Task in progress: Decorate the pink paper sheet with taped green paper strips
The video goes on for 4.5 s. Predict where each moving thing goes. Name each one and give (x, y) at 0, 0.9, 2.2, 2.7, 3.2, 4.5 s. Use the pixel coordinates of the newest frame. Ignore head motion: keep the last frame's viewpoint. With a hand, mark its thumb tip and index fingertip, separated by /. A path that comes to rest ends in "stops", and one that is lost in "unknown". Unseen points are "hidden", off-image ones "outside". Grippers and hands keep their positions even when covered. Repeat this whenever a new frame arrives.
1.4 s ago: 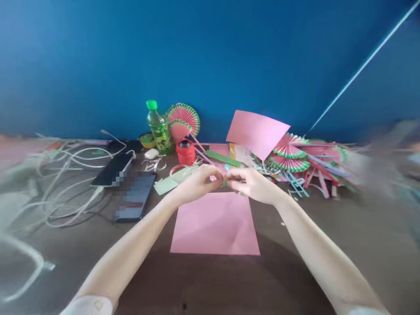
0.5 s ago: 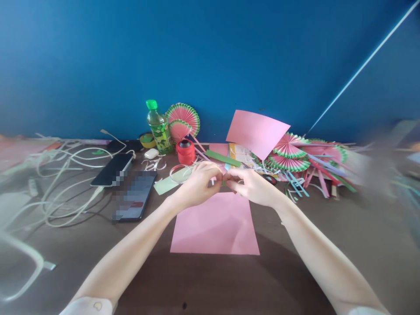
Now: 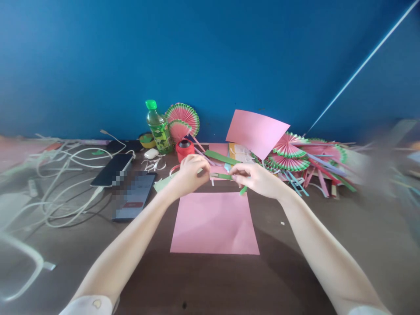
green paper strip: (226, 177) (223, 171) (216, 190) (216, 192) (216, 195) (215, 195)
left hand: (207, 173)/(207, 178) (187, 151)/(193, 153) (193, 192)/(196, 191) (190, 192)/(195, 191) (191, 194)/(193, 195) unknown
right hand: (233, 177)/(230, 180) (232, 174)/(225, 174) (236, 191)/(236, 192) (238, 194)/(238, 194) (239, 196)/(241, 196) (236, 198)/(244, 199)

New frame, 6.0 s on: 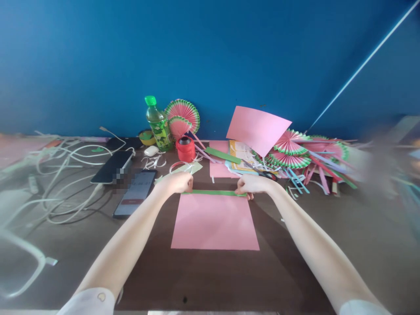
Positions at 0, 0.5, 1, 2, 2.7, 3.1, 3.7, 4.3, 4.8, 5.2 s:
green paper strip: (214, 192) (214, 192) (214, 192) (216, 193) (225, 192) (225, 193) (222, 192) (217, 189) (218, 182) (218, 173)
right hand: (237, 194)/(244, 195) (236, 195)/(244, 195) (236, 195)/(243, 195) (235, 195)/(243, 195) (235, 193)/(242, 193) (235, 193)/(243, 194) (234, 191)/(243, 192) (237, 190)/(245, 192) (236, 176)/(239, 181) (233, 165)/(232, 171)

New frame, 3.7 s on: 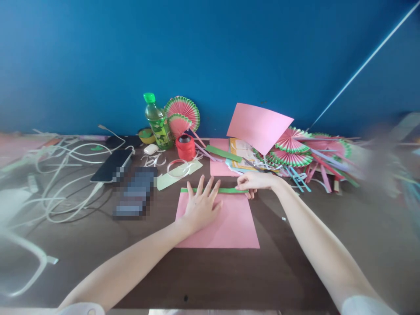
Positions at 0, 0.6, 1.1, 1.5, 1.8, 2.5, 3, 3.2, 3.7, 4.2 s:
green paper strip: (222, 191) (218, 188) (218, 180) (219, 171) (219, 176) (207, 169) (210, 174) (213, 175) (219, 182) (219, 187)
left hand: (219, 202)/(220, 182) (193, 179)/(202, 171) (197, 180)/(205, 176) (207, 179)/(212, 181) (205, 179)/(204, 180) (198, 177)/(196, 176) (202, 178)/(201, 178) (203, 179)/(202, 180) (203, 181)/(208, 174) (200, 181)/(205, 174)
right hand: (235, 190)/(244, 191) (238, 189)/(246, 190) (236, 174)/(239, 179) (234, 163)/(233, 169) (236, 165)/(235, 169) (233, 184)/(233, 188) (234, 165)/(229, 171) (229, 170)/(226, 169) (236, 182)/(241, 183) (239, 185)/(244, 186)

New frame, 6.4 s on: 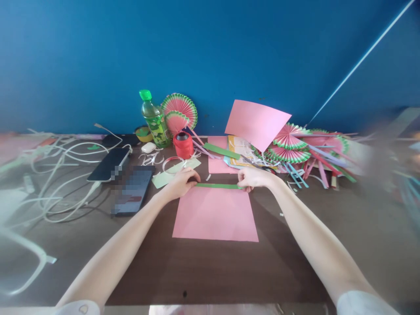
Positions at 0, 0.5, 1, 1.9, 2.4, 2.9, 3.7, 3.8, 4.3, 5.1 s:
green paper strip: (217, 186) (218, 185) (218, 186) (218, 186) (213, 186) (218, 187) (220, 186) (219, 186) (241, 190) (242, 191)
pink paper sheet: (215, 212) (215, 212) (215, 212) (215, 212) (215, 212) (217, 212) (220, 213) (221, 213) (226, 216) (227, 217)
left hand: (194, 182)/(198, 183) (194, 182)/(197, 183) (194, 183)/(197, 184) (193, 184)/(197, 183) (194, 183)/(196, 183) (194, 184)/(196, 184) (190, 178)/(193, 180) (190, 180)/(192, 180) (197, 189)/(197, 186) (201, 191)/(202, 188)
right hand: (241, 187)/(243, 186) (241, 187)/(252, 185) (248, 188)/(260, 185) (245, 188)/(257, 185) (221, 188)/(234, 186) (234, 183)/(245, 182) (230, 187)/(234, 185) (222, 185)/(224, 184) (206, 189)/(202, 185) (204, 186)/(207, 190)

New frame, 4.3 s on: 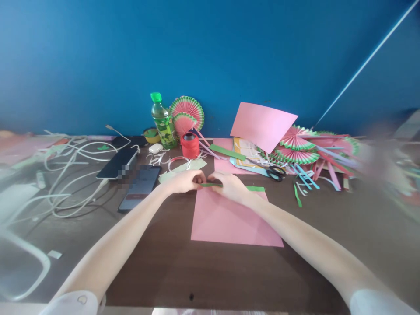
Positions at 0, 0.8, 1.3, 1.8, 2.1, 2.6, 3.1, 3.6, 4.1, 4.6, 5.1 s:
left hand: (204, 187)/(204, 185) (209, 189)/(209, 186) (208, 187)/(205, 187) (206, 186)/(200, 184) (208, 184)/(206, 184) (212, 183)/(209, 186) (211, 184)/(210, 186) (210, 183)/(210, 185) (210, 186)/(209, 186) (211, 183)/(211, 185) (208, 181)/(210, 184)
right hand: (213, 187)/(209, 183) (212, 183)/(215, 187) (214, 183)/(215, 188) (219, 183)/(221, 187) (219, 183)/(221, 187) (222, 181)/(225, 186) (220, 179)/(221, 186) (215, 178)/(214, 185) (213, 182)/(209, 184) (214, 183)/(208, 183) (215, 177)/(214, 179)

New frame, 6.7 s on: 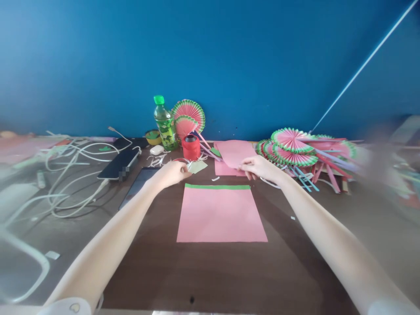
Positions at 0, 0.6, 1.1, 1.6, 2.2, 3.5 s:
pale green paper piece: (196, 167) (196, 168) (191, 152) (183, 158) (189, 156) (188, 149)
black-handled scissors: hidden hidden (272, 177) (272, 173) (256, 175) (226, 185)
left hand: (192, 176)/(186, 179) (190, 173)/(190, 175) (183, 159)/(185, 159) (181, 152)/(178, 150) (186, 153)/(186, 154) (186, 149)/(186, 148)
right hand: (240, 168)/(242, 175) (245, 162)/(244, 168) (273, 177)/(274, 175) (280, 178)/(270, 174) (264, 187)/(254, 178) (231, 196)/(228, 191)

